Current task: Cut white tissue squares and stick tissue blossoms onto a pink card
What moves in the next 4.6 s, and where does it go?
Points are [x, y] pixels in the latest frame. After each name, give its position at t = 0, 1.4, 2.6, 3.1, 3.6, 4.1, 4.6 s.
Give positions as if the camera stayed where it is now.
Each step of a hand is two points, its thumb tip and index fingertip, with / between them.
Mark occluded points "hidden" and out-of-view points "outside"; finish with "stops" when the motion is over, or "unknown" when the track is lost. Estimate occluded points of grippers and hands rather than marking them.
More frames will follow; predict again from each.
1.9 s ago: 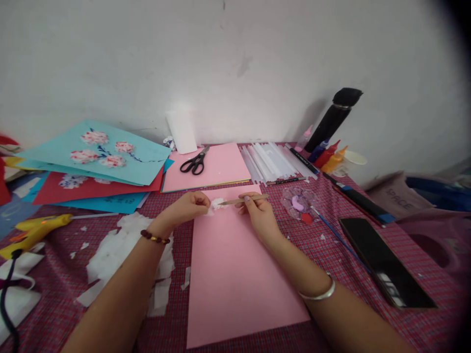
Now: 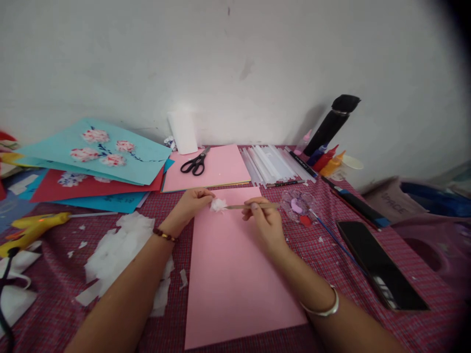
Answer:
white tissue square: hidden [172, 207] [224, 205] [222, 204] [223, 203] hidden hidden
left hand: [215, 198]/[216, 199] [170, 201]/[167, 203] [218, 210]/[220, 209] [214, 208]/[219, 203] [218, 205]/[219, 204] [208, 196]/[212, 196] [210, 198]/[214, 199]
right hand: [251, 205]/[244, 205] [255, 199]/[252, 203] [252, 195]/[246, 197] [251, 200]/[246, 203] [247, 203]/[241, 205] [245, 203]/[239, 205] [256, 200]/[251, 202]

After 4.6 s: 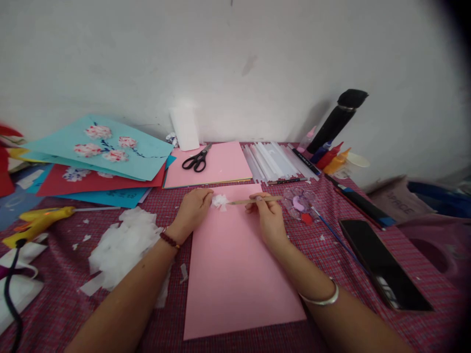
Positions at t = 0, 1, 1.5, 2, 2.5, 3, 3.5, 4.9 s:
white tissue square: hidden [222, 200] [224, 203] [228, 206] [214, 181] [209, 186] [203, 186] [207, 193]
left hand: [211, 195]/[216, 196] [215, 205]/[215, 209] [218, 203]/[213, 211] [225, 208]/[217, 213] [208, 183]/[207, 191] [208, 189]/[200, 196] [201, 189]/[197, 190] [205, 194]/[201, 200]
right hand: [257, 197]/[252, 199] [259, 196]/[254, 198] [267, 194]/[261, 195] [260, 197]/[254, 199] [252, 200]/[247, 202] [252, 197]/[247, 199] [249, 198]/[243, 199] [246, 200]/[240, 201]

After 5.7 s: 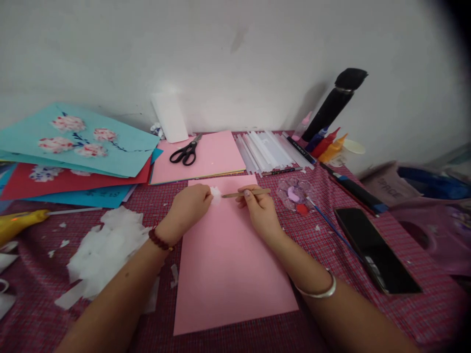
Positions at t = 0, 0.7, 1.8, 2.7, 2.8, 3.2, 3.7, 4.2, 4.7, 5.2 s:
thin wooden stick: [246, 193] [254, 190] [240, 198] [233, 198] [234, 198] [236, 197] [240, 197] [243, 196] [238, 197] [245, 195]
left hand: [210, 195]/[206, 204] [208, 186]/[204, 196] [201, 184]/[206, 178] [210, 196]/[215, 188] [209, 193]/[215, 188] [209, 197]/[216, 191] [206, 184]/[215, 189] [203, 198]/[213, 189] stops
right hand: [246, 190]/[239, 192] [257, 188]/[250, 188] [239, 196]/[232, 197] [236, 196]/[229, 197] [236, 196]/[229, 197] [238, 196]/[231, 197] [240, 195]/[234, 196] [244, 193]/[238, 195] [238, 195]/[231, 197] [247, 192]/[241, 193]

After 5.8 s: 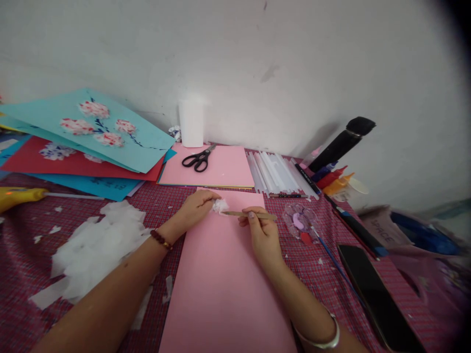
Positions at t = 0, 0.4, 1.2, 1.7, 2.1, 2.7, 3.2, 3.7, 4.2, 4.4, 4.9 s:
thin wooden stick: [249, 215] [255, 214] [253, 213] [255, 215] [251, 211] [257, 210] [253, 211] [259, 208] [260, 209] [260, 212] [256, 216]
left hand: [211, 201]/[221, 200] [209, 203]/[222, 201] [209, 203]/[221, 200] [208, 203]/[222, 202] [209, 203]/[222, 203] [219, 200]/[223, 204] [217, 195]/[222, 202] [173, 146]/[183, 150] [119, 259]/[121, 263] [98, 312]/[103, 320] [132, 294]/[128, 299]
right hand: [251, 212]/[244, 212] [256, 211]/[249, 212] [255, 211]/[248, 211] [258, 211]/[251, 212] [253, 208]/[247, 209] [259, 207]/[253, 207] [254, 207]/[247, 209] [264, 203]/[260, 205] [261, 205]/[258, 207] [261, 206]/[257, 209] [257, 211]/[253, 212]

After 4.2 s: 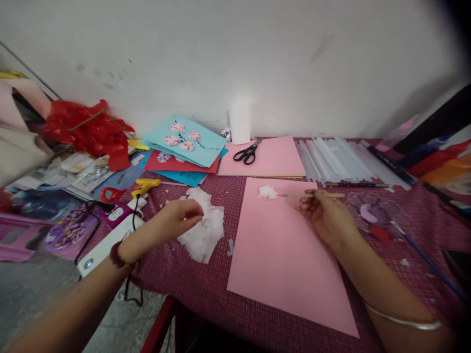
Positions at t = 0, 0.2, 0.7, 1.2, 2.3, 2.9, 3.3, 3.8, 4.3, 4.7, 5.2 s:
thin wooden stick: [312, 195] [312, 198] [307, 200] [308, 197] [301, 198] [295, 198] [299, 197] [309, 198] [305, 200] [308, 200] [300, 200]
white tissue square: hidden hidden [212, 245] [238, 210] [271, 193] hidden hidden hidden hidden hidden hidden
white tissue square: hidden hidden hidden hidden hidden hidden hidden hidden hidden [196, 211] [204, 187]
left hand: [203, 217]/[203, 221] [196, 244]/[198, 250] [209, 243]/[208, 246] [237, 207]/[234, 209] [268, 193]/[268, 197] [262, 175]/[267, 184] [261, 176]/[266, 184] [229, 130]/[241, 134] [196, 216]/[194, 214] [196, 211]/[194, 217] [207, 191]/[202, 190]
right hand: [313, 191]/[309, 193] [313, 192]/[308, 195] [308, 195]/[303, 197] [309, 194]/[305, 195] [298, 195]/[293, 196] [294, 198]/[286, 197] [300, 196]/[292, 195] [310, 194]/[303, 195] [307, 196]/[300, 196] [307, 195]/[301, 196] [300, 197]/[294, 197]

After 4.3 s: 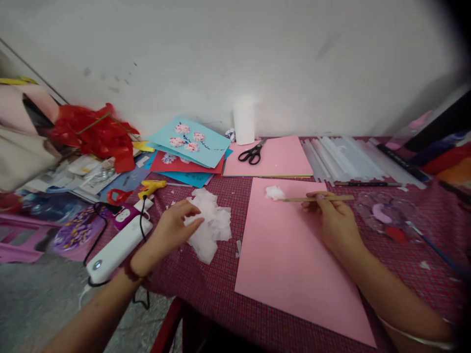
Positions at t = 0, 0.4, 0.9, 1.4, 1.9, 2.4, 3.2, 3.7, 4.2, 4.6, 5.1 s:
white tissue square: hidden [203, 212] [211, 187] [266, 181] [274, 193] [273, 192] hidden hidden hidden hidden hidden
white tissue square: [208, 252] [208, 252] [208, 252] [208, 252] [208, 252] [208, 252] [208, 252] [208, 252] [215, 254] [211, 232] [277, 188]
left hand: [203, 217]/[201, 215] [203, 212]/[201, 218] [213, 192]/[209, 191] [269, 187]/[267, 185] [270, 195]/[275, 189] [267, 195]/[273, 188] [262, 177]/[264, 174] [219, 242]/[220, 248] [208, 260]/[214, 256] [213, 234]/[212, 236] [272, 183]/[269, 189]
right hand: [317, 195]/[310, 196] [317, 195]/[311, 196] [310, 196]/[303, 197] [308, 195]/[300, 194] [309, 194]/[301, 193] [306, 195]/[299, 196] [318, 194]/[311, 193] [315, 196]/[309, 197] [315, 196]/[309, 197] [317, 196]/[310, 197] [312, 194]/[305, 197]

